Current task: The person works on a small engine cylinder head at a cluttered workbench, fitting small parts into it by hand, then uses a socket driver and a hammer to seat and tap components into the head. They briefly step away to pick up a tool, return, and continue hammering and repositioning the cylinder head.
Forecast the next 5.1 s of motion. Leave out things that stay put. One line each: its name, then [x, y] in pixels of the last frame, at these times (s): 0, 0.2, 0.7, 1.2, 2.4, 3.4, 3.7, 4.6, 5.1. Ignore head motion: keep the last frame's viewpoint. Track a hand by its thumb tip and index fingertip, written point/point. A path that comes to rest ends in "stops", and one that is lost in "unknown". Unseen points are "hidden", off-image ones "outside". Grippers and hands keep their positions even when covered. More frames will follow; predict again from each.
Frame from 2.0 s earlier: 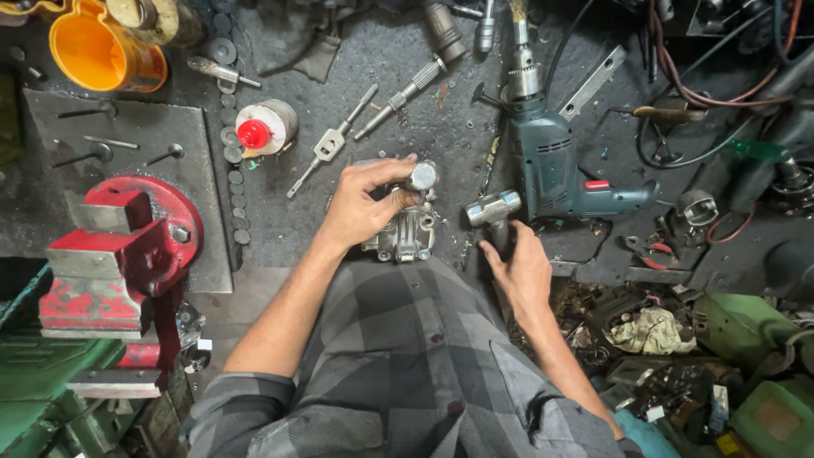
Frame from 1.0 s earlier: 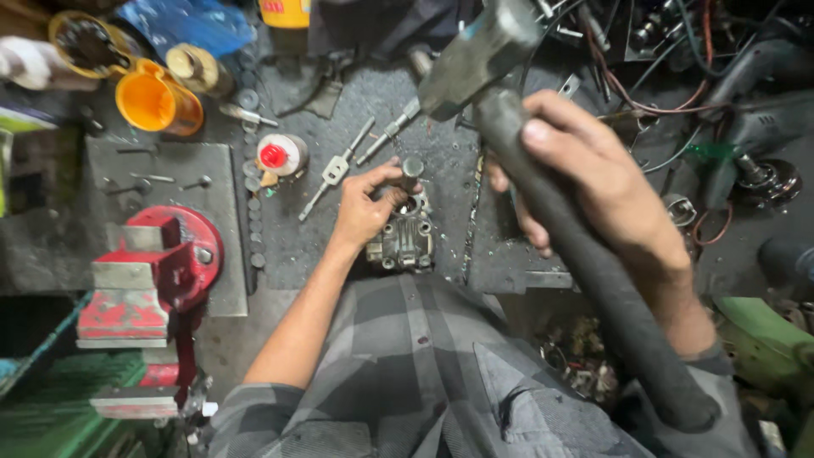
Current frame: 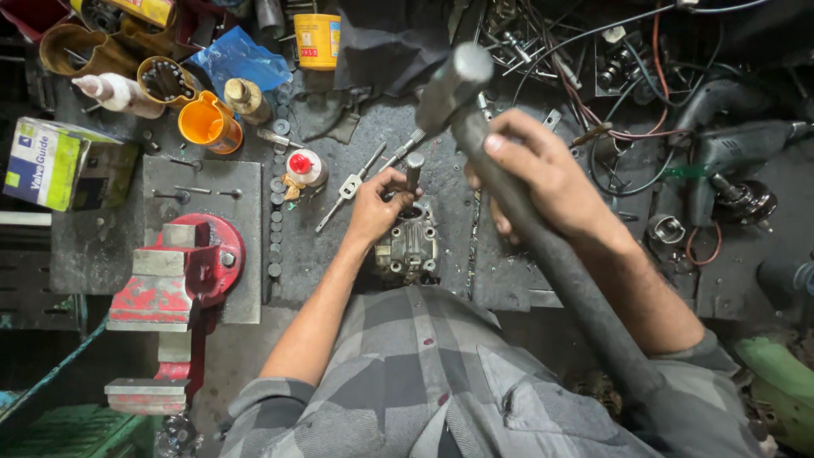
steel hammer with long dark handle: [521, 204] [505, 217] [527, 152] [543, 187] [523, 221] [672, 77] [508, 223] [547, 216] [499, 232]
right hand: [490, 144]/[481, 149] [465, 150]/[462, 158] [515, 109]/[504, 103] [527, 108]/[516, 109] [463, 148]/[463, 160] [679, 74]/[609, 55] [463, 150]/[463, 167] [500, 135]/[483, 159] [460, 155]/[461, 174]

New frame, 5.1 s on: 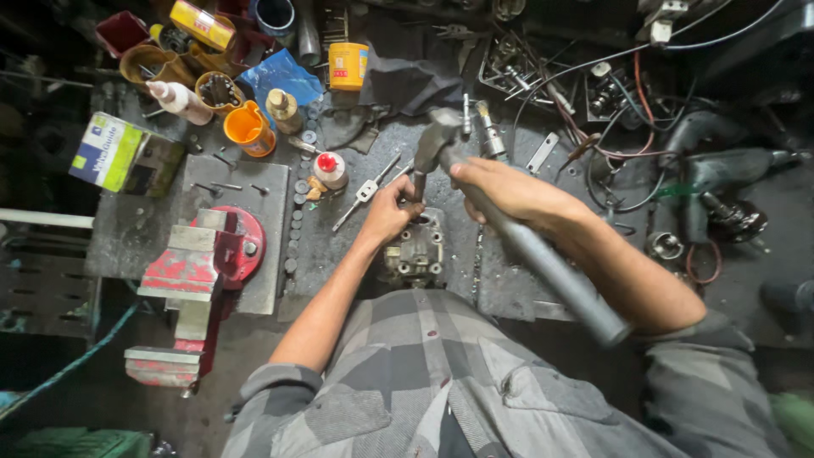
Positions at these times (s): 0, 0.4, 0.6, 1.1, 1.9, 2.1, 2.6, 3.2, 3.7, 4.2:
steel hammer with long dark handle: [502, 223] [582, 120] [528, 125] [583, 112] [608, 81] [508, 223] [609, 75] [590, 110] [522, 219] [501, 231]
right hand: [467, 151]/[468, 172] [604, 79]/[552, 69] [547, 89]/[516, 91] [615, 56]/[551, 62] [673, 72]/[586, 60] [471, 150]/[470, 165] [633, 64]/[560, 57] [626, 62]/[556, 75] [487, 148]/[472, 179] [458, 157]/[463, 184]

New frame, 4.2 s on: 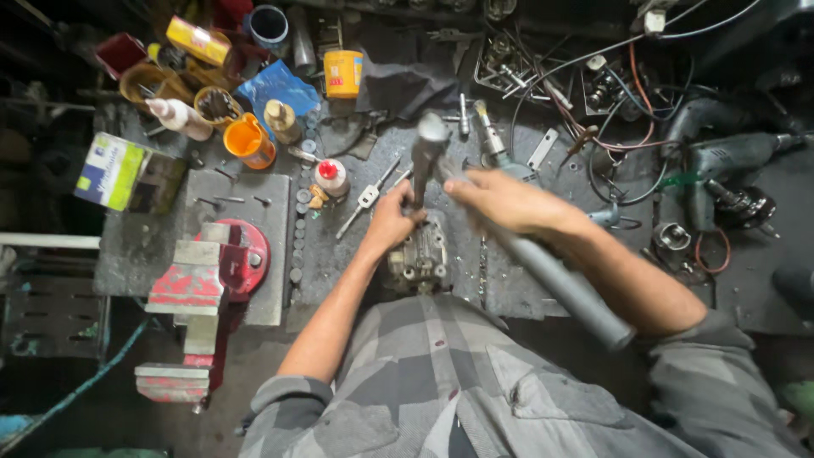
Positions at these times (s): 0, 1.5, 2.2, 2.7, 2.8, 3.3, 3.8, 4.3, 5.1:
steel hammer with long dark handle: [506, 232] [518, 226] [539, 209] [507, 228] [515, 223] [511, 176] [607, 70] [513, 212] [490, 259]
cylindrical steel driver punch: [418, 193] [422, 195] [421, 195] [421, 194] [421, 190] [422, 193] [420, 192] [426, 191] [361, 237]
left hand: [424, 215]/[410, 205] [427, 217]/[415, 204] [424, 218]/[413, 205] [425, 218]/[411, 205] [424, 217]/[412, 204] [423, 218]/[412, 206] [423, 218]/[409, 207] [425, 214]/[417, 201] [378, 226]/[376, 225]
right hand: [458, 159]/[465, 186] [458, 164]/[460, 198] [496, 136]/[482, 173] [461, 165]/[463, 183] [465, 155]/[464, 188] [484, 149]/[482, 163] [640, 78]/[570, 58] [480, 156]/[472, 184] [481, 266]/[498, 250]

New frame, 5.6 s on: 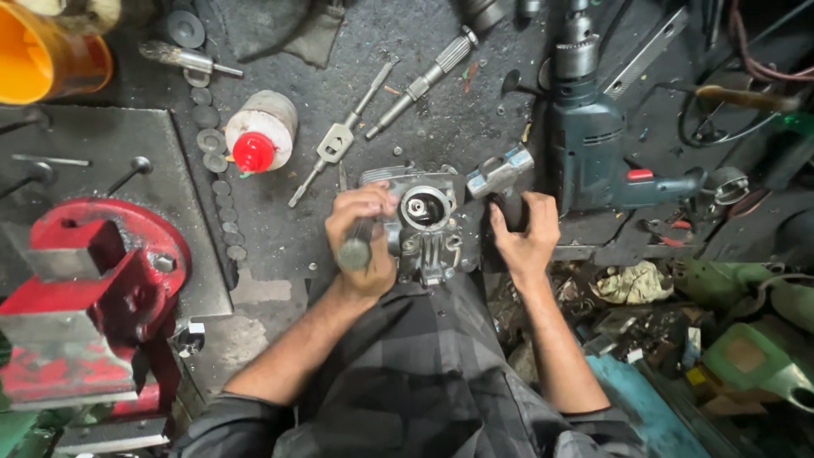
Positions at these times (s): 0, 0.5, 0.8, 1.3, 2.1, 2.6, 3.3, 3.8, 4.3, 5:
steel hammer with long dark handle: [509, 201] [505, 201] [506, 200] [565, 241] [751, 426] [613, 376] [641, 380] [589, 335] outside outside
cylindrical steel driver punch: [359, 243] [429, 204] [433, 202] [448, 202] [435, 172] [429, 175] [440, 161] [438, 162] [440, 157] [440, 155]
left hand: [382, 221]/[373, 207] [439, 207]/[445, 190] [429, 205]/[442, 189] [440, 209]/[452, 193] [423, 190]/[440, 181] [432, 187]/[433, 173] [435, 186]/[446, 178] [431, 179]/[443, 174] [429, 175]/[445, 173] [432, 184]/[443, 174]
right hand: [496, 206]/[522, 194] [492, 203]/[521, 193] [493, 203]/[521, 190] [566, 222]/[545, 202] [795, 402]/[693, 320] [562, 287]/[534, 272] [637, 303]/[578, 287] [546, 253]/[541, 246] outside outside/[727, 325]

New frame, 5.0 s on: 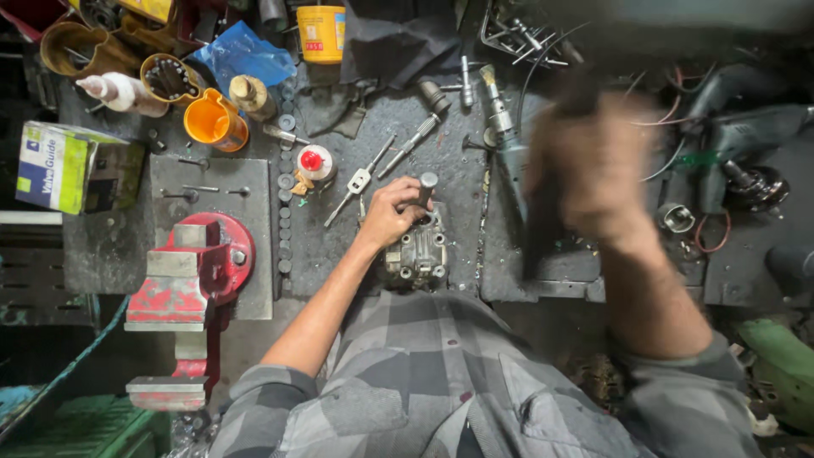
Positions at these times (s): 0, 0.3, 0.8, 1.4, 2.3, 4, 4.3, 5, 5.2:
steel hammer with long dark handle: [579, 121] [525, 239] [489, 241] [493, 255] [490, 248] [640, 121] [533, 238] [497, 219] [497, 219]
cylindrical steel driver punch: [425, 191] [429, 192] [364, 224] [360, 240] [418, 203] [421, 186] [422, 187] [401, 89] [375, 123]
left hand: [422, 213]/[428, 204] [422, 210]/[428, 198] [359, 225]/[376, 222] [360, 235]/[376, 232] [421, 206]/[426, 195] [423, 203]/[426, 196] [423, 202]/[427, 194] [400, 108]/[393, 84] [396, 141]/[394, 127]
right hand: [542, 154]/[532, 161] [484, 167]/[472, 198] [483, 251]/[501, 235] [483, 264]/[500, 242] [481, 254]/[497, 234] [681, 125]/[596, 131] [461, 180]/[465, 184] [488, 228]/[506, 206] [498, 227]/[507, 216]

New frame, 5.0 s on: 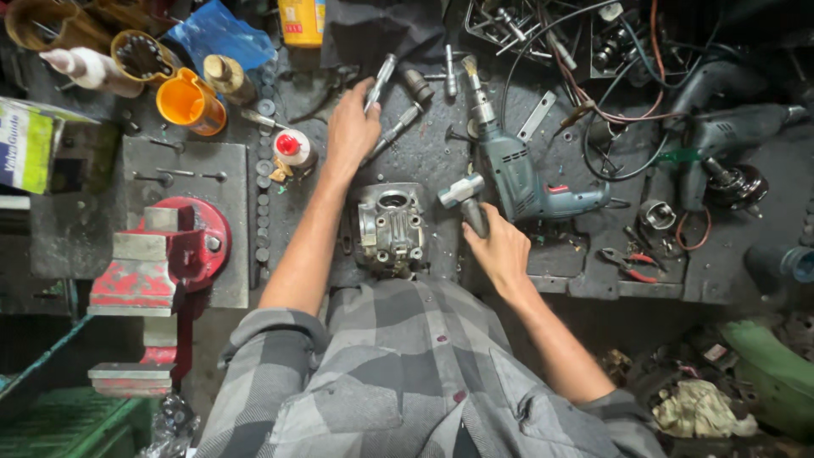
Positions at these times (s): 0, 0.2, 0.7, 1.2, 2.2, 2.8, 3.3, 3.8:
steel hammer with long dark handle: [474, 216] [474, 216] [481, 227] [499, 241] [480, 219] [464, 204] hidden hidden
cylindrical steel driver punch: [379, 83] [352, 116] [352, 116] [352, 116] [352, 116] [352, 116] [352, 116] hidden
small engine cylinder head: [390, 229] [390, 229] [388, 227] [386, 229] [388, 230] [384, 228] [343, 243] hidden
left hand: [377, 101]/[370, 77] [370, 135]/[369, 120] [352, 218]/[347, 194] [328, 242]/[322, 213] [365, 209]/[356, 199] [361, 245]/[343, 237] [318, 357]/[314, 333] [16, 176]/outside
right hand: [466, 224]/[484, 203] [475, 223]/[485, 213] [484, 233]/[489, 225] [499, 246]/[505, 242] [484, 227]/[489, 219] [456, 210]/[462, 198] [340, 210]/[333, 198] [72, 254]/[37, 254]

